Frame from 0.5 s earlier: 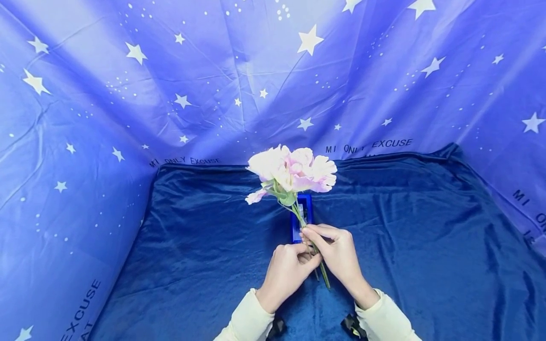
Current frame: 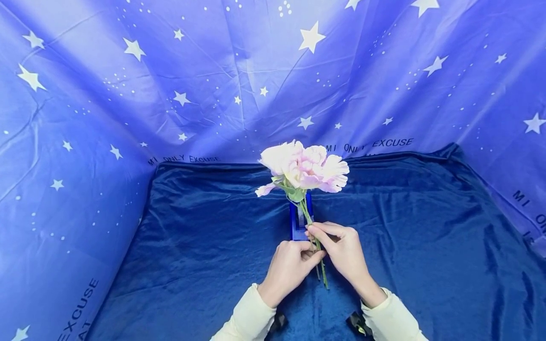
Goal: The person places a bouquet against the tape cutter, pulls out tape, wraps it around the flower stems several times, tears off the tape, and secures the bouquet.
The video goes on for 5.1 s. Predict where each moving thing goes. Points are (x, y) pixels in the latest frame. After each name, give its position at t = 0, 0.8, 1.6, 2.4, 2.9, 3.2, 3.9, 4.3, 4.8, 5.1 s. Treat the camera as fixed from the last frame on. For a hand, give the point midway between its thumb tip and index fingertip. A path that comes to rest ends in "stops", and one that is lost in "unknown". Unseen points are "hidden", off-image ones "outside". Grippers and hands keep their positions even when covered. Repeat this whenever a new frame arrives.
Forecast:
pink and white flower bouquet: (305, 202) (325, 201) (351, 200) (366, 204) (369, 207) (369, 208) (366, 211) stops
left hand: (330, 255) (344, 258) (367, 260) (382, 262) (386, 263) stops
right hand: (316, 229) (335, 227) (358, 225) (374, 224) (377, 225) (378, 227) (377, 230) (376, 232) (378, 230) (380, 230)

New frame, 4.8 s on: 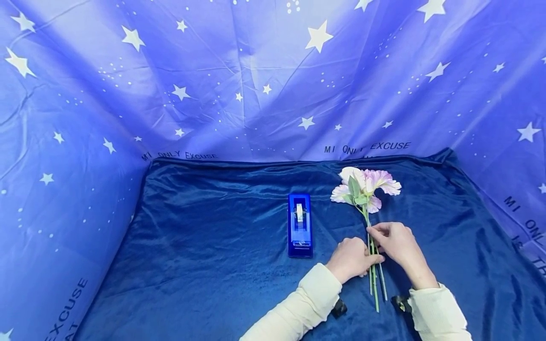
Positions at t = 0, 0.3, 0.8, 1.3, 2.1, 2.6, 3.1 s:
pink and white flower bouquet: (366, 214) (367, 214) (368, 215) (367, 215) (360, 214) (355, 213) (348, 214)
left hand: (383, 266) (385, 265) (389, 267) (386, 263) (380, 251) (372, 251) (363, 251)
right hand: (376, 231) (379, 232) (383, 235) (382, 233) (379, 226) (373, 225) (364, 225)

